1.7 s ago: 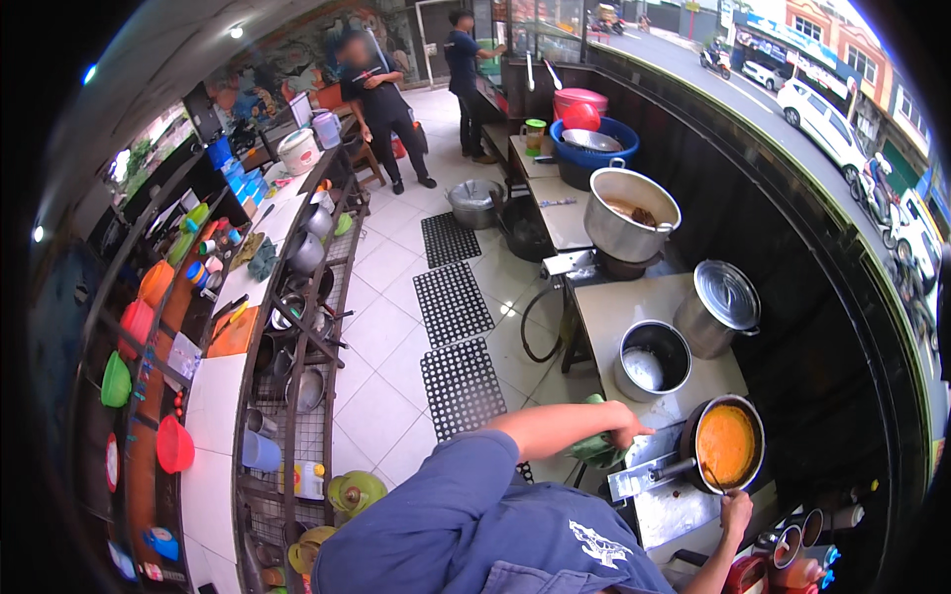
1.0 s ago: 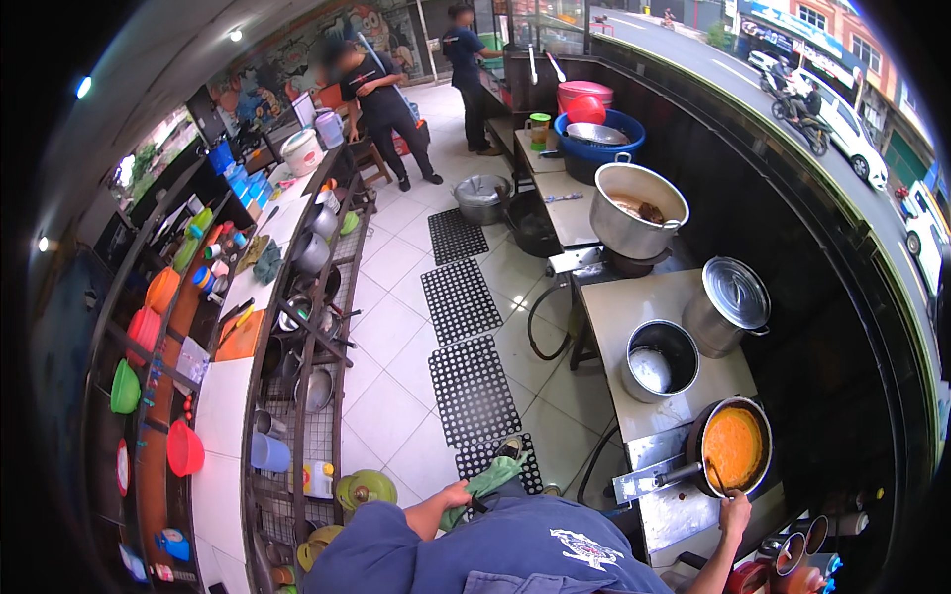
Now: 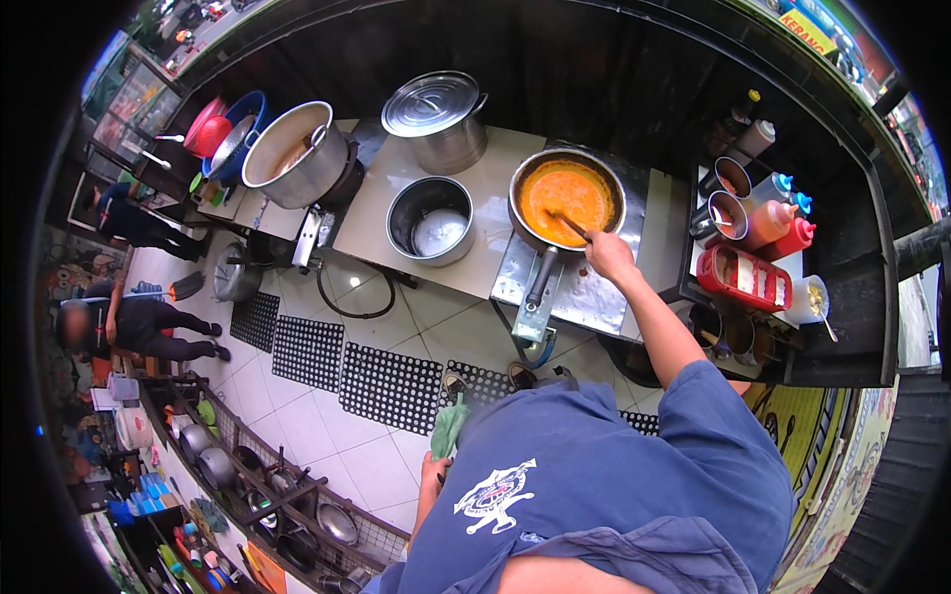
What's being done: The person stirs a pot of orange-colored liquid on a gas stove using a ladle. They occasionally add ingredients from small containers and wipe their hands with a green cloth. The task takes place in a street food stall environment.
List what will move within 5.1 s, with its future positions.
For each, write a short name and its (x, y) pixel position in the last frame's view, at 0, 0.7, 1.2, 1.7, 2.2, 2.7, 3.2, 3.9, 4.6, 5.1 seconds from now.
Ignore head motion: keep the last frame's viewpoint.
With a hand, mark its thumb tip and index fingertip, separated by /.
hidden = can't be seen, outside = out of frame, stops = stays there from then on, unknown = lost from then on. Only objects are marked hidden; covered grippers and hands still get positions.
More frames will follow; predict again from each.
dark-handled ladle: (571, 224) (570, 241) (558, 205) (579, 238) (573, 213) (586, 241) (583, 210) (585, 227) (581, 244) (561, 239)
green cloth: (447, 428) (458, 448) (449, 437) (446, 460) (444, 464) (431, 457) hidden hidden hidden (444, 460)
left hand: (447, 462)/(442, 453) (471, 467)/(463, 462) (453, 440)/(453, 434) (442, 444)/(445, 449) (437, 443)/(441, 448) (432, 397)/(431, 397) (411, 361)/(409, 362) (412, 376)/(412, 374) (399, 384)/(404, 388) (447, 430)/(441, 437)
right hand: (590, 247)/(585, 240) (614, 254)/(608, 244) (586, 226)/(584, 217) (624, 251)/(619, 243) (602, 233)/(599, 224) (616, 267)/(613, 258) (597, 241)/(595, 230) (615, 255)/(610, 247) (616, 261)/(611, 253) (594, 267)/(591, 255)

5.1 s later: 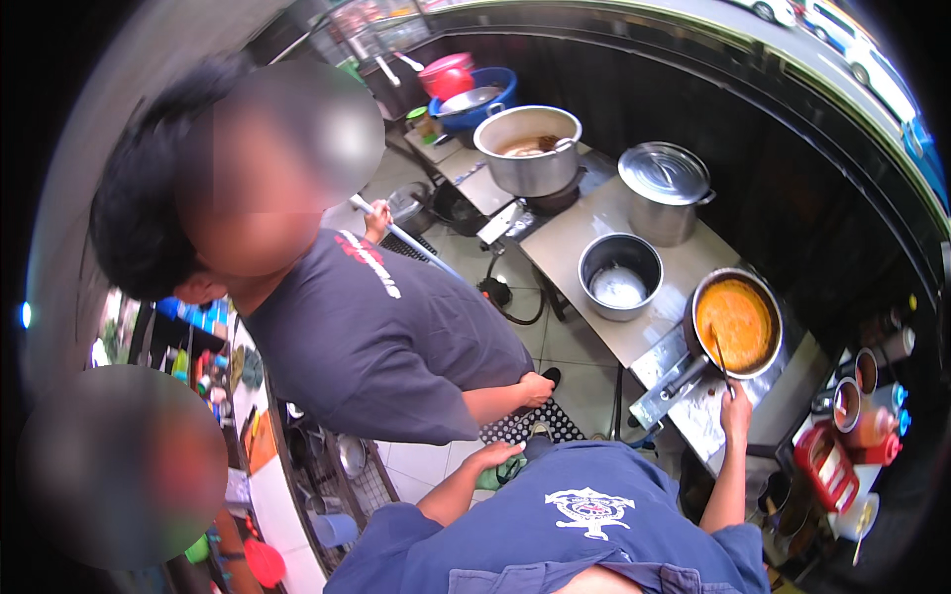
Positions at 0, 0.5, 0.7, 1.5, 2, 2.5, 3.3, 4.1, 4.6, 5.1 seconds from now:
dark-handled ladle: (719, 355) (726, 368) (727, 337) (746, 331) (730, 370) (749, 350) (727, 361) (761, 353) (765, 358) (762, 339)
left hand: (525, 450)/(513, 452) (527, 453)/(516, 446) (525, 452)/(519, 446) (503, 456)/(502, 456) stops
right hand: (730, 393)/(733, 382) (745, 394)/(744, 384) (735, 367)/(738, 361) (743, 364)/(744, 357) (744, 399)/(743, 388) (745, 383)/(747, 373) (728, 399)/(731, 390) (759, 389)/(759, 381) (768, 386)/(766, 380) (766, 369)/(766, 362)

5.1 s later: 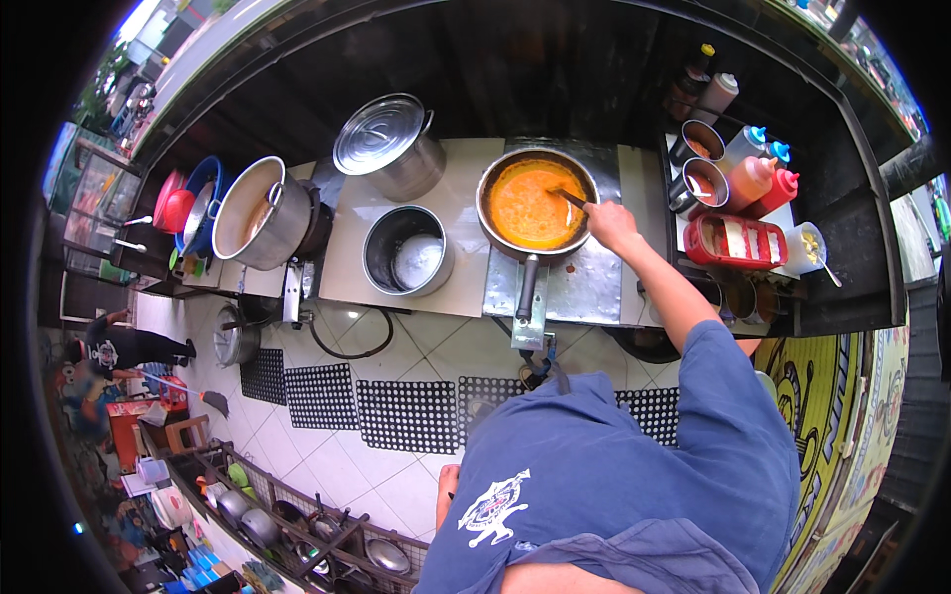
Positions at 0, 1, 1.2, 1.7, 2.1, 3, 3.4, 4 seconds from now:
dark-handled ladle: (571, 199) (568, 231) (541, 226) (553, 250) (560, 219) (546, 249) (567, 231) (557, 227)
left hand: (458, 465)/(459, 465) (460, 471)/(460, 471) (458, 465)/(458, 465) (456, 460)/(457, 460) (453, 458)/(455, 460) (455, 461)/(457, 462) (457, 463)/(460, 462) (479, 463)/(478, 466)
right hand: (596, 220)/(591, 214) (587, 249)/(581, 239) (570, 253)/(565, 241) (583, 271)/(578, 260) (586, 244)/(582, 236) (584, 268)/(577, 259) (598, 250)/(592, 240) (600, 239)/(594, 229)

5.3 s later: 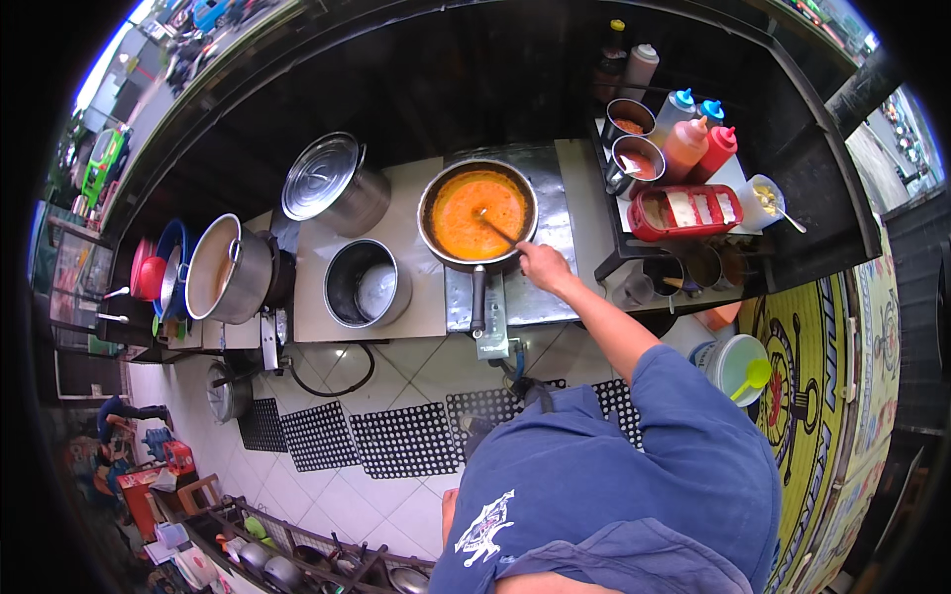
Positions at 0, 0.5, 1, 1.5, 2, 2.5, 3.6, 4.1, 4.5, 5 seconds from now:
dark-handled ladle: (501, 232) (496, 219) (478, 241) (480, 245) (500, 253) (484, 222) (494, 240) (501, 263) (499, 220) (507, 213)
green cloth: hidden hidden hidden hidden hidden hidden (479, 506) (529, 522) (522, 507) (513, 478)
right hand: (525, 257)/(521, 248) (524, 242)/(520, 232) (508, 264)/(503, 252) (508, 273)/(505, 260) (534, 272)/(527, 263) (507, 244)/(502, 236) (523, 259)/(517, 246) (536, 266)/(528, 257) (522, 236)/(519, 228) (537, 226)/(529, 220)

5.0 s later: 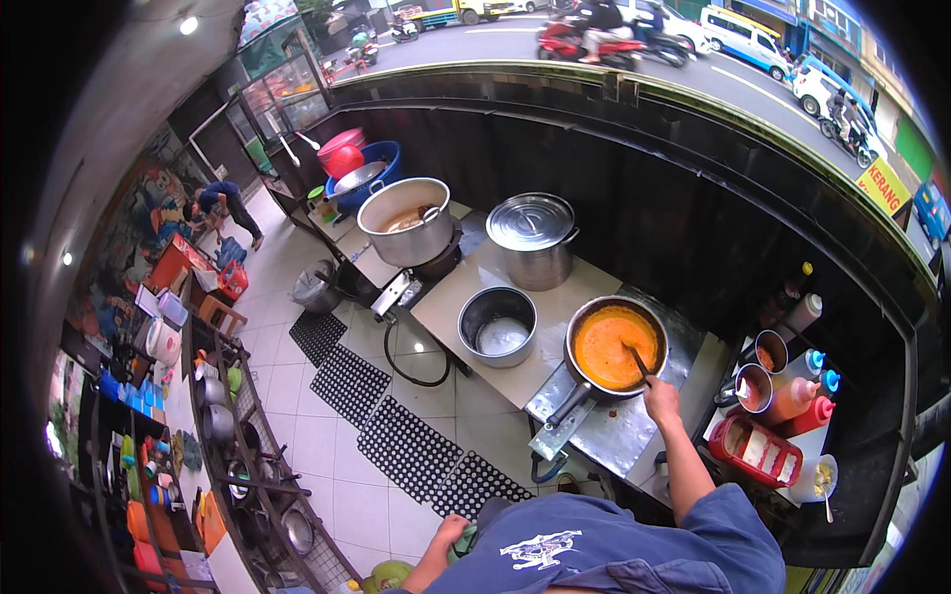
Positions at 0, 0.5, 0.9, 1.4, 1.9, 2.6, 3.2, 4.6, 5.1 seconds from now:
dark-handled ladle: (639, 362) (638, 361) (621, 388) (618, 380) (624, 386) (637, 360) (639, 363) (643, 360) (634, 367)
green cloth: (465, 541) (446, 531) hidden hidden hidden hidden hidden hidden hidden
left hand: (469, 522)/(468, 523) (456, 514)/(454, 516) (446, 515)/(448, 519) (449, 512)/(450, 519) (449, 509)/(451, 510) (448, 510)/(451, 514) (446, 507)/(447, 510) (452, 498)/(455, 501) (446, 497)/(450, 502)
right hand: (650, 387)/(649, 379) (646, 383)/(646, 375) (642, 402)/(638, 393) (626, 405)/(627, 397) (644, 407)/(640, 399) (643, 386)/(642, 379) (645, 387)/(644, 379) (643, 385)/(643, 380) (632, 395)/(635, 388)

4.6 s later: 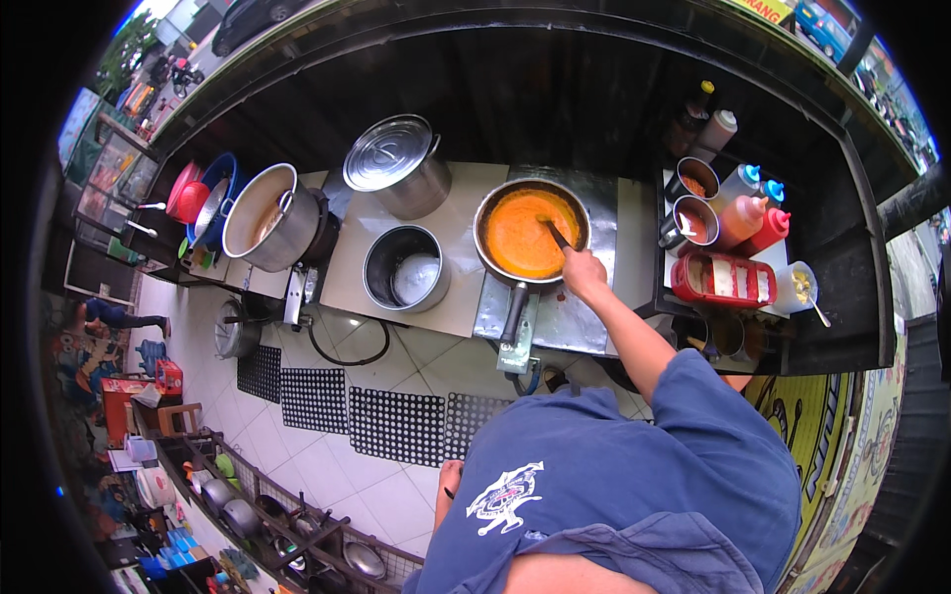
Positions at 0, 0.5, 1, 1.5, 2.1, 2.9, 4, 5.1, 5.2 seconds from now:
dark-handled ladle: (557, 236) (551, 248) (531, 237) (548, 236) (525, 251) (561, 251) (533, 251) (551, 227) (555, 246)
left hand: (456, 462)/(461, 462) (450, 464)/(457, 466) (456, 466)/(460, 467) (465, 470)/(464, 468) (453, 465)/(455, 466) (462, 457)/(465, 457) (462, 459)/(465, 461) (476, 458)/(479, 459) (479, 463)/(481, 464)
right hand: (570, 261)/(568, 256) (564, 277)/(563, 267) (548, 264)/(545, 256) (567, 263)/(563, 252) (549, 269)/(543, 261) (581, 277)/(577, 267) (557, 272)/(551, 264) (571, 251)/(567, 247) (581, 262)/(573, 256)

